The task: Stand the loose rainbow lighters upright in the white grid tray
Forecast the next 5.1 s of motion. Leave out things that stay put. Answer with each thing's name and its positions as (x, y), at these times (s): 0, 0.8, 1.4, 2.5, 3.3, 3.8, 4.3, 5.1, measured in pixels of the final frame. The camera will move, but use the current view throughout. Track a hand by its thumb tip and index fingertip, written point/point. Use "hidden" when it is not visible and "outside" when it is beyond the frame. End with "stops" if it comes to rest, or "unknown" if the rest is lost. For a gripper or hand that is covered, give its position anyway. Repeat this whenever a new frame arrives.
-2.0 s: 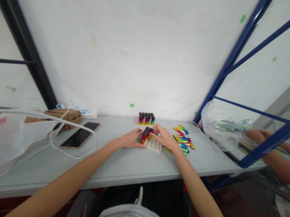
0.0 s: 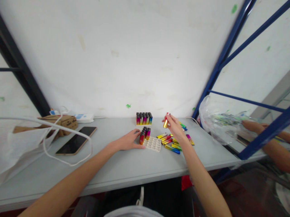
red and gold rainbow lighter: (166, 121) (161, 127) (160, 125) (148, 137) stops
silver and gold rainbow lighter: (162, 136) (162, 136) (162, 136) (162, 136) (162, 136) (162, 136) (161, 134) (165, 127)
right hand: (166, 114)/(165, 120) (160, 118)/(163, 130) (159, 117)/(156, 129) (147, 135)/(149, 134) (171, 139)/(169, 137) (169, 141)/(168, 140) (165, 135)/(163, 134) (164, 126)/(165, 125)

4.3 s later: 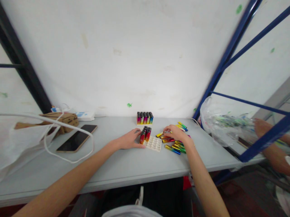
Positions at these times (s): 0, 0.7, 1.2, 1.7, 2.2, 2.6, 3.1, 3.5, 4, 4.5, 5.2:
silver and gold rainbow lighter: (161, 134) (165, 127) (162, 126) (162, 124) (161, 125) (153, 128) (148, 138) stops
right hand: (165, 135)/(164, 134) (164, 126)/(166, 125) (159, 117)/(158, 120) (156, 121)/(161, 129) (155, 123)/(160, 130) (150, 126)/(154, 132) (146, 136)/(147, 136) (146, 138)/(152, 139) (176, 127)/(175, 129) (180, 132)/(178, 132) (179, 119)/(180, 117)

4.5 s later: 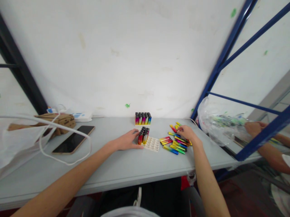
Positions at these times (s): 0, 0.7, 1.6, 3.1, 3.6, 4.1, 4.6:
silver and gold rainbow lighter: (178, 128) (179, 124) (153, 123) (148, 139) (145, 140) stops
green and gold rainbow lighter: (180, 125) (180, 125) (180, 125) (180, 125) (180, 125) (180, 125) (172, 128)
right hand: (178, 132)/(177, 132) (177, 120)/(178, 117) (149, 122)/(151, 127) (143, 137)/(145, 140) (144, 139)/(144, 136) (157, 124)/(157, 126) (171, 126)/(169, 128)

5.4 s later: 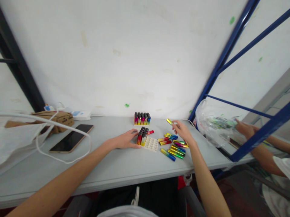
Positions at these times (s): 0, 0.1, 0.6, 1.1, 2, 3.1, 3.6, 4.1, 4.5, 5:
green and gold rainbow lighter: (171, 123) (170, 123) (165, 122) (163, 125) (153, 135) (150, 135) stops
red and gold rainbow lighter: (150, 133) (150, 133) (150, 133) (150, 133) (150, 133) hidden (156, 133) (161, 123) (158, 127) (161, 125)
right hand: (172, 125)/(170, 124) (171, 122)/(170, 122) (161, 118)/(162, 125) (158, 121)/(161, 130) (149, 128)/(151, 133) (155, 134)/(146, 131) (157, 135)/(154, 132) (157, 124)/(157, 122) (155, 125)/(156, 125) (158, 120)/(156, 126)

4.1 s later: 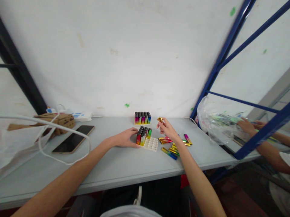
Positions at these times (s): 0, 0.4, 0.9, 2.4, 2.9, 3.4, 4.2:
red and gold rainbow lighter: (161, 122) (158, 126) (161, 124) (159, 126) (154, 134) (149, 136) (148, 135)
right hand: (157, 123)/(157, 121) (155, 124)/(156, 124) (158, 119)/(157, 125) (153, 125)/(157, 131) (149, 127)/(152, 132) (148, 130)/(152, 131) (161, 123)/(161, 126)

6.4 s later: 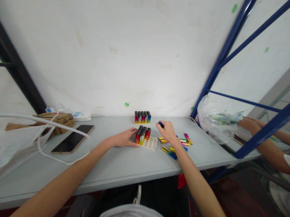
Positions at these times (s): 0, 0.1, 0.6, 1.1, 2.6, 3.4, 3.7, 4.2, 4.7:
blue and gold rainbow lighter: (161, 125) (162, 124) (160, 125) (157, 128) (147, 136) stops
red and gold rainbow lighter: (163, 138) (163, 138) (163, 138) (163, 138) (163, 135) (158, 126) stops
right hand: (155, 124)/(161, 130) (156, 123)/(161, 129) (155, 124)/(159, 130) (151, 125)/(152, 129) (171, 143)/(168, 140) (157, 121)/(156, 124) (151, 121)/(153, 127) (153, 123)/(158, 129) (151, 124)/(156, 130)

